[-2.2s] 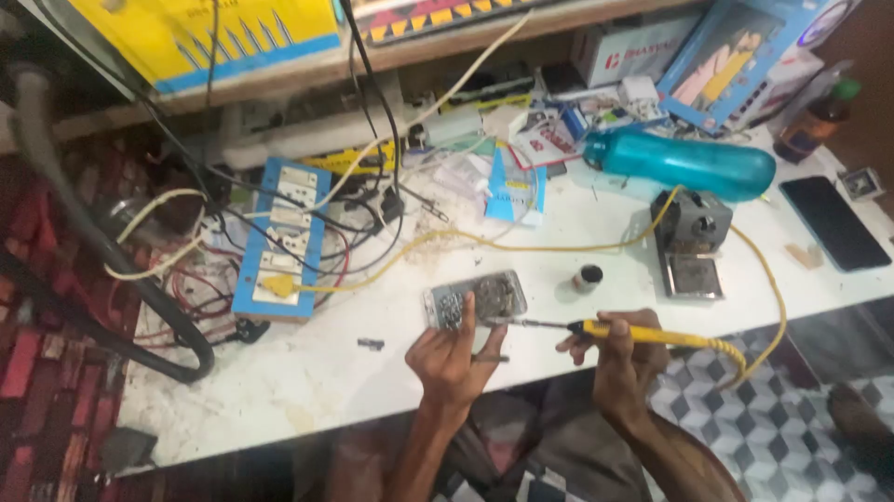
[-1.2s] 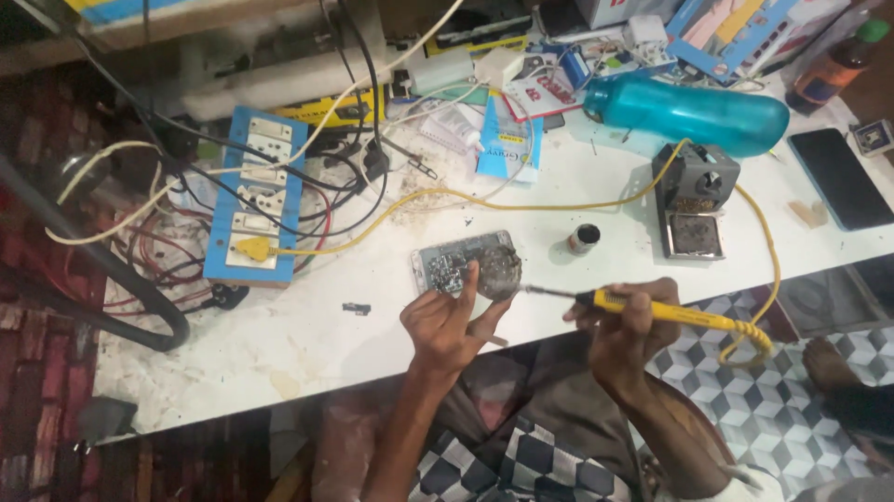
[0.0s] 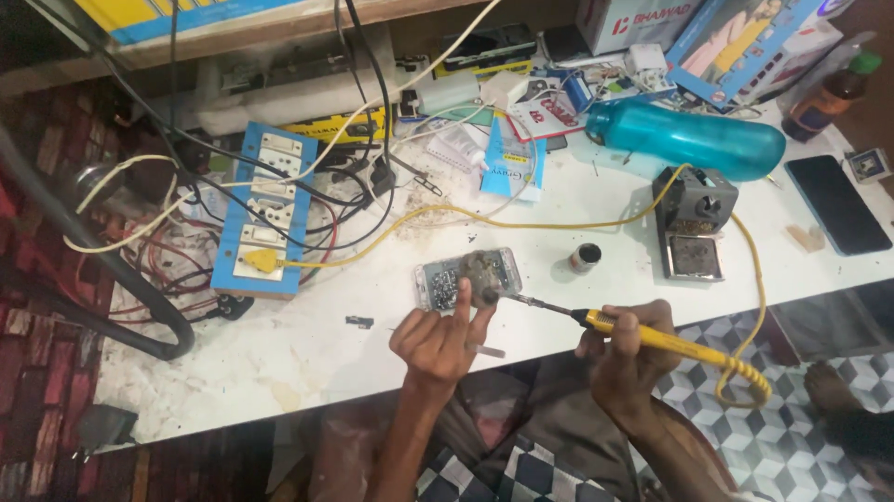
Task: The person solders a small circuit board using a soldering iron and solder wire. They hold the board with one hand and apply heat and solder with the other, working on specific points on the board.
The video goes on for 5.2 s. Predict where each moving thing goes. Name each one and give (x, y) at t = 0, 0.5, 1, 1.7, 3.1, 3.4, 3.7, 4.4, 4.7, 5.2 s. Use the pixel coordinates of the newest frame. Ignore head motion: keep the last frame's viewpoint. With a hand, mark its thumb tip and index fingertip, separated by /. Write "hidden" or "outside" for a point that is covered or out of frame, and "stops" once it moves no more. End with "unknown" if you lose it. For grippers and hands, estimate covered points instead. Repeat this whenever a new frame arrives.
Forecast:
yellow soldering iron: (626, 329) (619, 303) (749, 298) (622, 291) (614, 288) stops
small round metal tin: (483, 276) (423, 260) (410, 239) stops
thin metal tweezers: (487, 350) (368, 331) (359, 316) (424, 277) (428, 254) (427, 259) (430, 266) (437, 271) stops
left hand: (491, 305)/(464, 278) (448, 260)/(401, 248) (453, 286)/(415, 270) (423, 287)/(444, 296) (419, 244)/(431, 246) (416, 244)/(427, 245) (411, 250)/(423, 251) (436, 270)/(438, 259) stops
right hand: (628, 316)/(614, 315) (622, 289)/(608, 286) (749, 304)/(736, 284) (633, 288)/(614, 281) (619, 277)/(604, 282) (618, 279)/(604, 284) (620, 280)/(606, 285) (617, 274)/(602, 277) stops

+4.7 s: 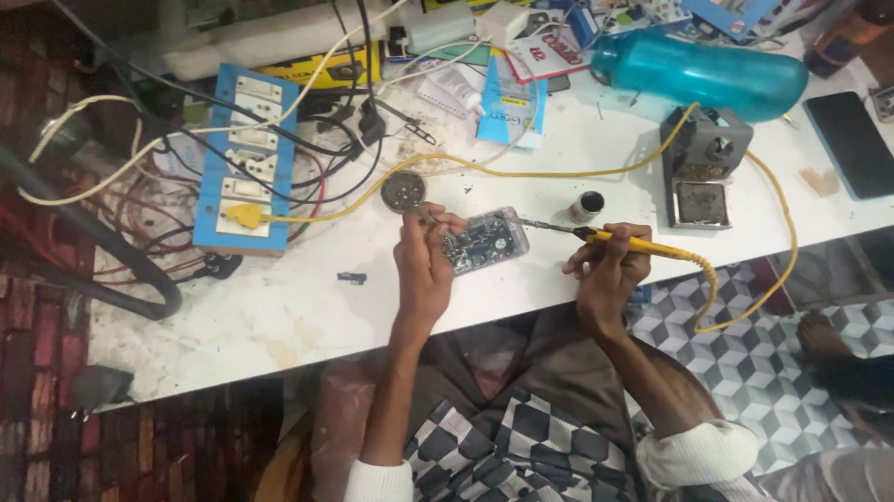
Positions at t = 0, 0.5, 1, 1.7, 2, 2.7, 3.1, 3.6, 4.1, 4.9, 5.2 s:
thin metal tweezers: (436, 223) (436, 224) (438, 229) (463, 218) (456, 220) (433, 225) (444, 224) (444, 219) (430, 227) (441, 223) (435, 218)
left hand: (436, 227)/(442, 212) (437, 220)/(442, 215) (442, 219)/(448, 222) (465, 228)/(476, 221) (457, 232)/(472, 215) (452, 222)/(452, 223) (453, 226)/(464, 229) (454, 227)/(462, 228) (445, 225)/(451, 207) stops
right hand: (627, 229)/(610, 231) (627, 221)/(617, 227) (625, 211)/(616, 215) (622, 216)/(617, 223) stops

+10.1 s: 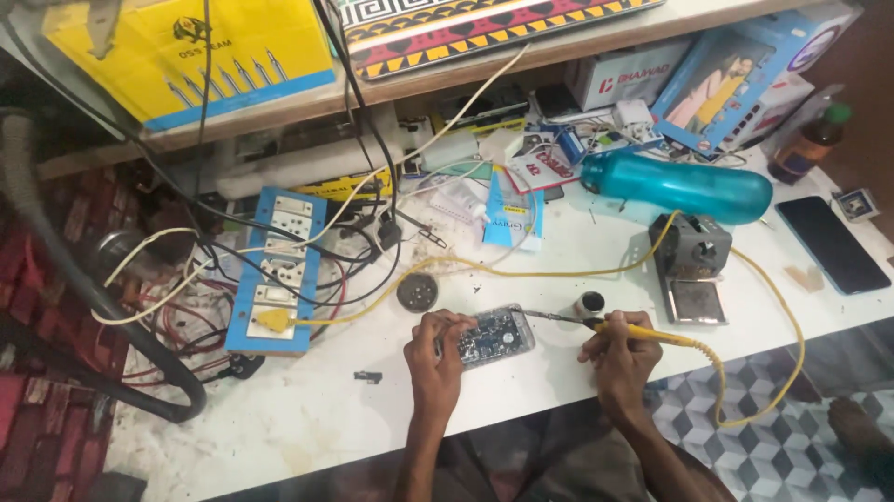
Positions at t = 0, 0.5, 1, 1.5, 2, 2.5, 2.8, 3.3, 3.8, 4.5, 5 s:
thin metal tweezers: (447, 322) (445, 320) (438, 319) (436, 319) (422, 320) (420, 314) (425, 313) (432, 310) (431, 316) stops
left hand: (457, 321)/(457, 323) (459, 321)/(457, 321) (460, 320)/(419, 291) (436, 312)/(427, 298) (420, 317)/(418, 308) (419, 313)/(419, 307) (429, 312)/(429, 310) (442, 310)/(438, 304) (437, 316)/(435, 310) stops

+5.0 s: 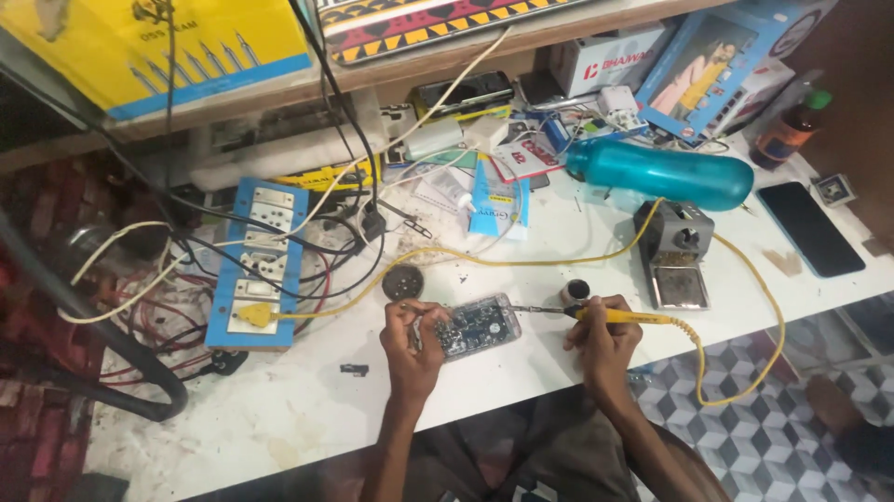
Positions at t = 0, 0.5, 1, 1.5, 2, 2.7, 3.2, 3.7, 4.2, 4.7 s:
left hand: (432, 311)/(426, 308) (436, 310)/(410, 278) (432, 309)/(406, 277) (427, 314)/(401, 283) (431, 311)/(404, 282) (433, 312)/(412, 282) (433, 316)/(413, 288) (427, 314)/(408, 288) stops

